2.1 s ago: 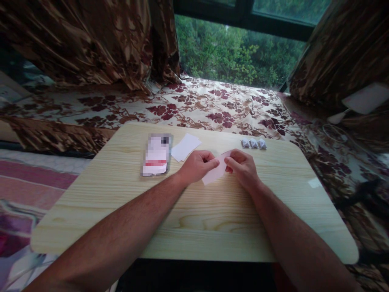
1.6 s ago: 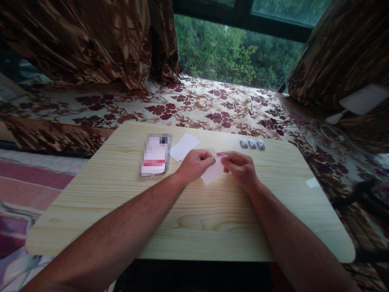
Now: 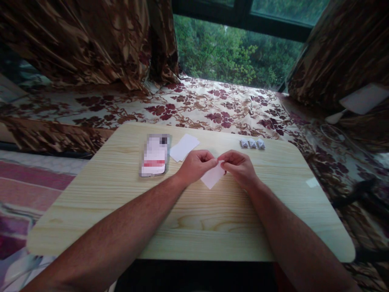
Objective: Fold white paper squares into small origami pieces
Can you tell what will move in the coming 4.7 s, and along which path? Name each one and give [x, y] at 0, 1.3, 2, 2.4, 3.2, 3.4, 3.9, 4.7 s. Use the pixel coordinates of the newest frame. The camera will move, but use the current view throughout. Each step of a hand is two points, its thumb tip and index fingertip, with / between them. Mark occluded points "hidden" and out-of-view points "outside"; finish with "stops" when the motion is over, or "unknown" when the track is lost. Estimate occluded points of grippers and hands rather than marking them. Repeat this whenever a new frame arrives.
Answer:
right hand: [221, 165]/[220, 160] [218, 161]/[223, 166] [217, 162]/[222, 167] [218, 162]/[222, 167] [219, 162]/[222, 167] [221, 160]/[222, 165] stops

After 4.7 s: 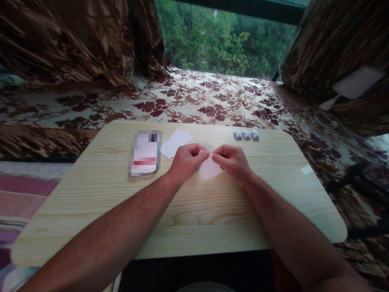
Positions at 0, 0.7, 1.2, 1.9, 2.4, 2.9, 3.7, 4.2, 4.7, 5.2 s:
left hand: [211, 153]/[208, 156] [212, 154]/[209, 157] [210, 152]/[204, 157] [210, 153]/[204, 158] [210, 154]/[204, 158] [211, 154]/[205, 159] [211, 153]/[205, 155] [210, 152]/[202, 154] stops

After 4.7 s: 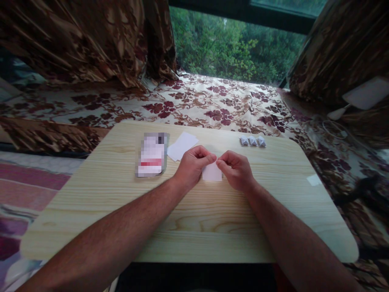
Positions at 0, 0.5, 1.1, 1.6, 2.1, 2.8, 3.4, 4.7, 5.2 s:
white paper square: [212, 171] [211, 171] [214, 170] [216, 168] [216, 167] [218, 165] [216, 169] [212, 172] [211, 172]
right hand: [218, 162]/[222, 168] [217, 162]/[222, 168] [220, 160]/[223, 166] [222, 159]/[225, 164] [222, 158]/[225, 164] [224, 156]/[227, 162] [222, 159]/[225, 165] [219, 163]/[224, 169] [217, 164]/[222, 170]

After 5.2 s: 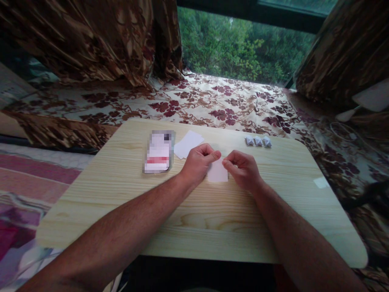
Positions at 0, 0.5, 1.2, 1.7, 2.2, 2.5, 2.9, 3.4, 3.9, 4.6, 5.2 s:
white paper square: [218, 170] [217, 170] [220, 170] [220, 169] [222, 167] [224, 166] [224, 165] [225, 165] [222, 169] [222, 154] [221, 157]
left hand: [222, 154]/[212, 159] [223, 155]/[214, 159] [224, 154]/[215, 161] [224, 154]/[217, 160] [224, 153]/[214, 162] [224, 151]/[219, 159] [222, 154]/[216, 160] [220, 153]/[216, 161] [224, 157]/[222, 150] [215, 151]/[212, 140] [219, 153]/[219, 150]
right hand: [224, 162]/[229, 168] [223, 163]/[227, 169] [225, 160]/[230, 166] [226, 158]/[231, 164] [226, 158]/[231, 164] [230, 157]/[233, 163] [231, 156]/[234, 162] [231, 156]/[234, 162] [225, 159]/[228, 163] [224, 162]/[227, 165] [227, 153]/[232, 156]

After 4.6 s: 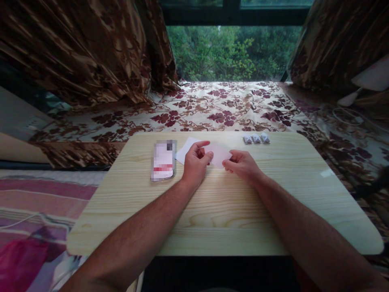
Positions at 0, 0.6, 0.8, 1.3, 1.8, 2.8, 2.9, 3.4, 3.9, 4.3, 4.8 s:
white paper square: [219, 155] [219, 158] [219, 157] [220, 156] [219, 154] [219, 154] [219, 155] [220, 160] [222, 162] [224, 162] [225, 163]
left hand: [212, 153]/[209, 143] [217, 155]/[216, 151] [216, 155]/[217, 151] [216, 157]/[217, 148] [216, 156]/[216, 148] [215, 156]/[215, 148] [216, 156]/[216, 148] [219, 159]/[220, 150] [222, 160]/[222, 155] stops
right hand: [222, 163]/[226, 165] [224, 153]/[229, 156] [225, 153]/[229, 156] [228, 151]/[228, 154] [231, 151]/[229, 151] [234, 149]/[231, 149] [232, 151]/[230, 150] [227, 159]/[225, 140] [226, 156]/[227, 146] stops

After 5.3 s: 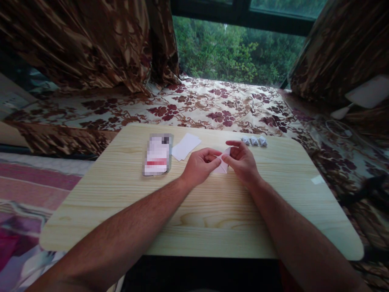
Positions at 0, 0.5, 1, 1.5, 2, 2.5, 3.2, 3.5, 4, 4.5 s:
right hand: [222, 156]/[227, 144] [222, 157]/[226, 145] [221, 157]/[226, 145] [221, 157]/[226, 145] [222, 157]/[227, 145] [221, 156]/[226, 145] [222, 155]/[225, 147] [226, 152]/[227, 157] [228, 151]/[228, 156] [230, 152]/[230, 155]

